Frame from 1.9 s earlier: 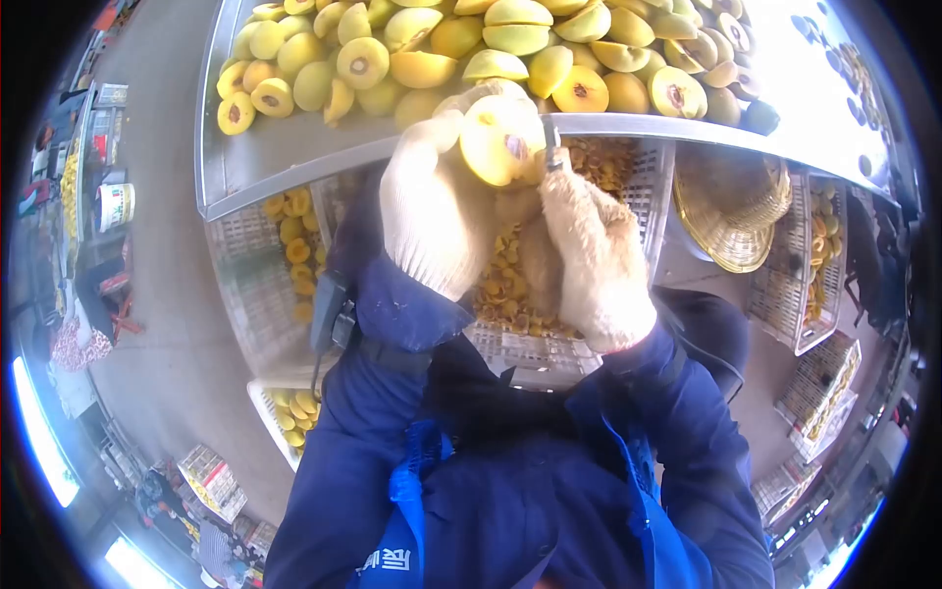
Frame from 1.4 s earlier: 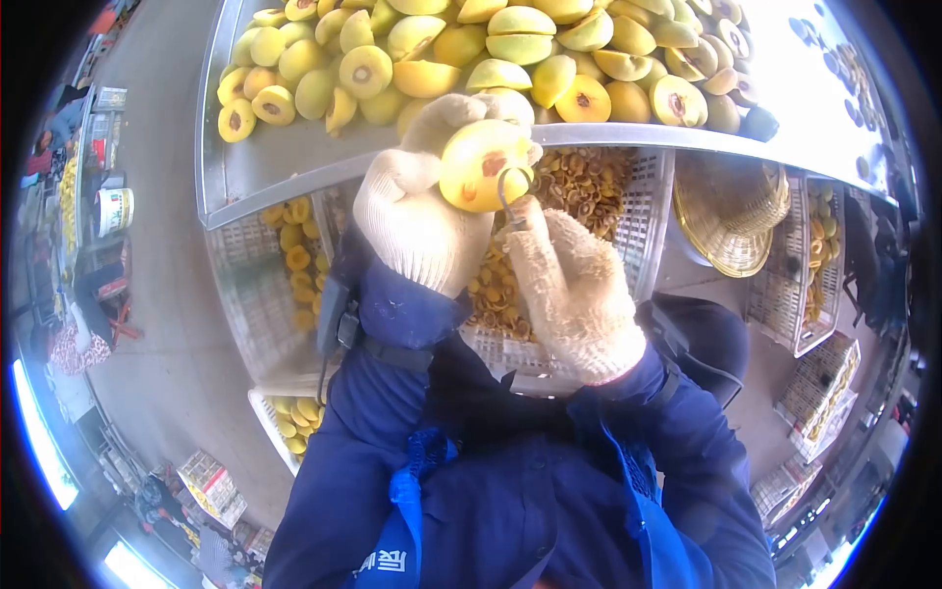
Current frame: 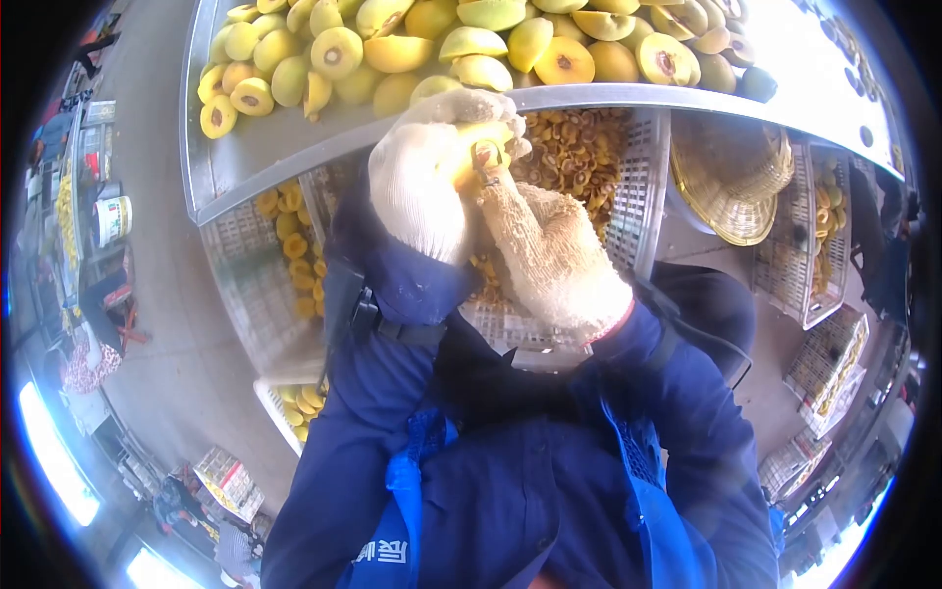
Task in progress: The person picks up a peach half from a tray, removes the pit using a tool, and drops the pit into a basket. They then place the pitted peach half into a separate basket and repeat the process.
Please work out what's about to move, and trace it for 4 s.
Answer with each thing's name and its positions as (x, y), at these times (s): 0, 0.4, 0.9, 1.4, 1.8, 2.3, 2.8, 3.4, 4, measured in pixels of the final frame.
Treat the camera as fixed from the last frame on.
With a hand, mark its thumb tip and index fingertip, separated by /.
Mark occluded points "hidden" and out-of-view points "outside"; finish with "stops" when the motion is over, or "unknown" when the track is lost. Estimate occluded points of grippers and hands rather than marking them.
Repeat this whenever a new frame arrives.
metal loop pitting tool: (489, 163) (490, 166) (494, 155) (506, 169) (503, 178) (498, 208) (501, 216) (492, 237) (503, 237)
yellow peach half: (480, 150) (482, 154) (478, 148) (485, 160) (503, 163) (512, 191) (514, 195) (513, 220) (514, 218)
left hand: (450, 139)/(471, 113) (428, 123)/(485, 103) (418, 128)/(464, 96) (442, 119)/(499, 120) (507, 96)/(528, 129) (539, 145)/(539, 166) (536, 150)/(526, 183) (538, 189)/(526, 215) (537, 173)/(532, 202)
right hand: (482, 207)/(466, 188) (482, 239)/(474, 174) (488, 222)/(478, 166) (524, 196)/(508, 263) (521, 195)/(507, 262) (515, 209)/(518, 281) (505, 264)/(496, 241) (512, 289)/(488, 251) (503, 247)/(504, 298)

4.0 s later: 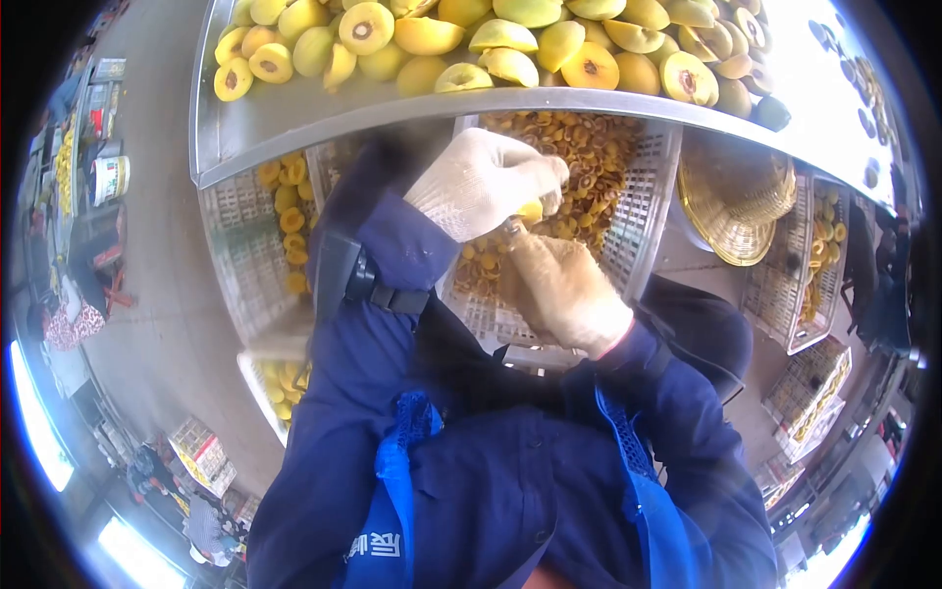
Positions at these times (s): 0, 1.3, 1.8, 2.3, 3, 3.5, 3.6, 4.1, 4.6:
metal loop pitting tool: (514, 230) (489, 217) (456, 174) (463, 169) (502, 183) (514, 206) (513, 215) (492, 214) (511, 166)
yellow peach half: hidden hidden (407, 160) (460, 154) (491, 156) (519, 184) (517, 184) hidden hidden
yellow peach half: (340, 66) (340, 66) (340, 66) (340, 66) (340, 66) (340, 66) (340, 66) (334, 65) (427, 167)
left hand: (556, 171)/(545, 199) (319, 65)/(311, 57) (341, 110)/(424, 95) (423, 123)/(460, 116) (469, 73)/(525, 118) (516, 110)/(547, 165) (490, 108)/(549, 157) (345, 71)/(314, 43) (398, 105)/(462, 115)
right hand: (513, 240)/(508, 290) (488, 224)/(491, 273) (453, 229)/(468, 224) (463, 233)/(444, 174) (509, 204)/(490, 276) (525, 219)/(495, 262) (555, 232)/(523, 283) (504, 226)/(504, 285) (502, 224)/(488, 212)

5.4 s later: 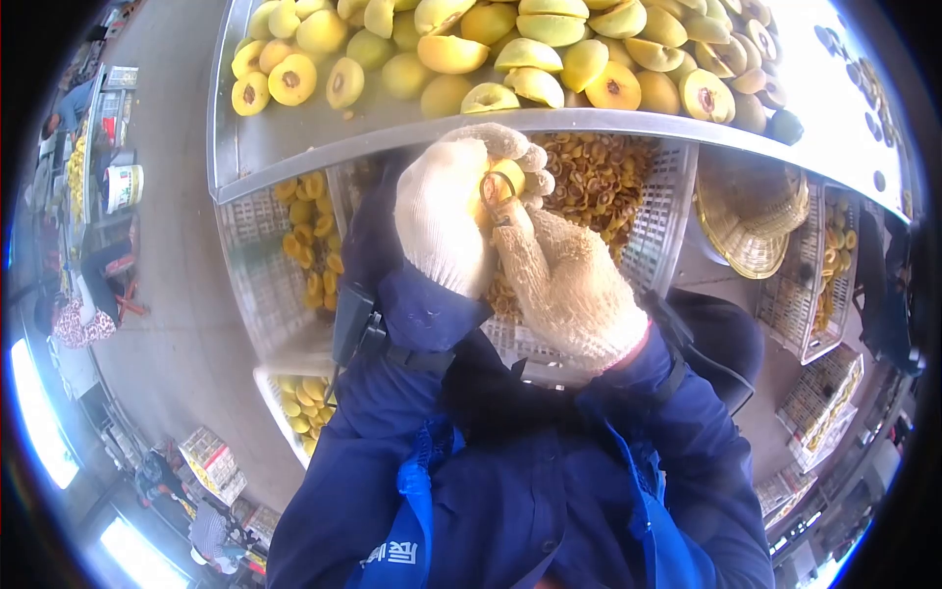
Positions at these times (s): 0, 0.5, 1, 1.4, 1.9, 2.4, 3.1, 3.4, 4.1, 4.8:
metal loop pitting tool: (499, 199) (501, 206) (544, 270) (562, 239) (489, 198) (507, 192) (542, 226) (583, 237) (536, 236) (527, 186)
yellow peach half: (500, 184) (508, 186) (520, 222) hidden hidden hidden hidden hidden hidden hidden
yellow peach half: (344, 82) (344, 82) (344, 82) (344, 82) (458, 151) (501, 173) (508, 195) (316, 210) hidden hidden
yellow peach half: (291, 80) (291, 80) (291, 80) (291, 80) (291, 80) (291, 80) (291, 80) (291, 80) (305, 78) (518, 163)
left hand: (448, 144)/(506, 145) (473, 152)/(524, 154) (519, 170)/(561, 192) (301, 111)/(285, 90) (377, 91)/(462, 71) (435, 107)/(496, 132) (517, 135)/(527, 176) (305, 163)/(333, 166) (262, 72)/(287, 44) (451, 123)/(511, 107)
right hand: (498, 244)/(496, 234) (503, 240)/(495, 243) (573, 269)/(524, 301) (565, 254)/(564, 285) (487, 279)/(478, 256) (510, 261)/(489, 196) (574, 244)/(562, 306) (577, 244)/(570, 280) (532, 242)/(514, 252) (527, 264)/(517, 187)

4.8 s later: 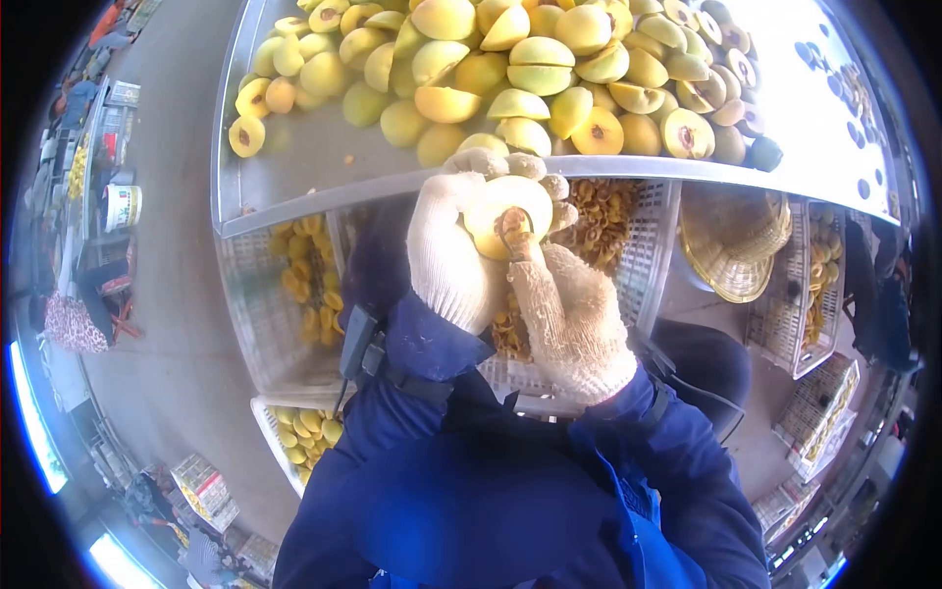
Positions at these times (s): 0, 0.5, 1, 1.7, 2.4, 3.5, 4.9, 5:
metal loop pitting tool: (517, 234) (514, 253) (525, 293) (576, 240) (684, 195) (548, 262) (523, 246) (520, 245)
yellow peach half: (508, 215) (515, 234) (536, 269) (421, 250) (507, 276) hidden hidden hidden
yellow peach half: (246, 135) (246, 135) (246, 135) (246, 135) (246, 135) (291, 163) (512, 232) (508, 232)
left hand: (447, 180)/(502, 163) (447, 166)/(527, 208) (553, 201)/(563, 261) (361, 194)/(438, 197) (492, 224)/(531, 213) (285, 160)/(270, 150) (474, 205)/(508, 188) (468, 206)/(500, 188)
right hand: (517, 306)/(508, 236) (530, 276)/(496, 311) (537, 302)/(526, 358) (564, 252)/(546, 298) (681, 223)/(632, 252) (557, 286)/(536, 326) (522, 327)/(510, 254) (520, 323)/(511, 251)

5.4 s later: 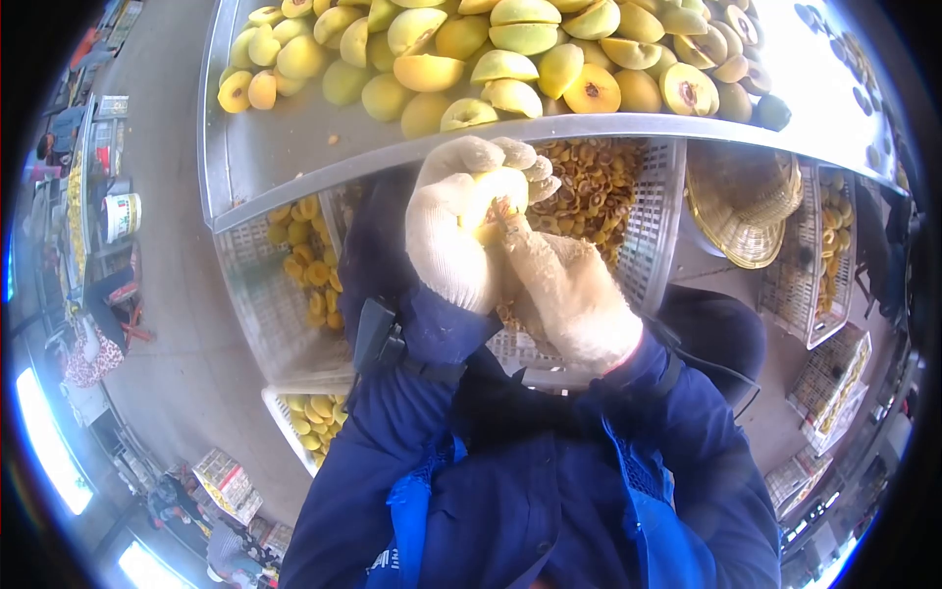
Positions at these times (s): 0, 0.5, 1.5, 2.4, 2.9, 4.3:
metal loop pitting tool: (505, 215) (500, 259) (476, 272) (496, 243) (511, 253) (551, 330)
yellow peach half: (262, 90) (262, 90) (420, 225) (494, 228) (505, 240) (515, 264)
left hand: (450, 180)/(490, 161) (479, 158)/(518, 173) (368, 185)/(430, 169) (466, 214)/(486, 186) (473, 207)/(515, 213) (486, 215)/(521, 214)
right hand: (504, 295)/(485, 262) (515, 290)/(517, 303) (475, 308)/(470, 336) (501, 315)/(479, 264) (534, 256)/(521, 324) (576, 350)/(576, 391)

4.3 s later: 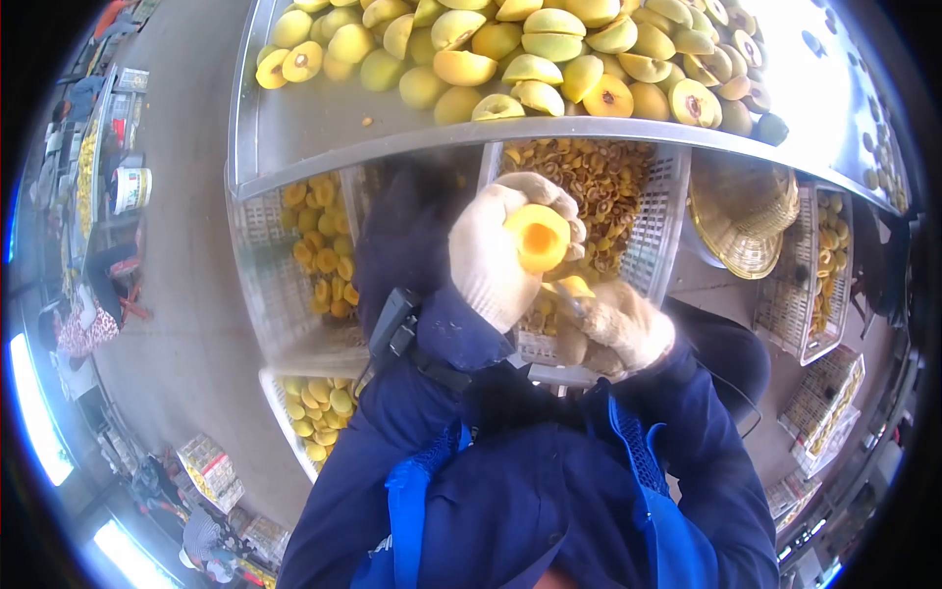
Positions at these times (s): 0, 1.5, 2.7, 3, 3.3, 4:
metal loop pitting tool: (567, 297) (479, 219) (558, 211) (539, 193) (495, 203) (506, 217)
yellow peach half: (302, 62) (408, 156) hidden hidden hidden hidden
yellow peach half: hidden (353, 37) (353, 37) (366, 94) (482, 181) (528, 188)
left hand: (513, 193)/(544, 194) (366, 144)/(421, 101) (377, 88)/(361, 40) (364, 84)/(367, 68) (411, 146)/(490, 144) (471, 168)/(532, 165)
right hand: (591, 311)/(586, 362) (491, 254)/(483, 271) (573, 216)/(556, 280) (551, 211)/(534, 246) (499, 245)/(485, 244) (533, 242)/(509, 267)

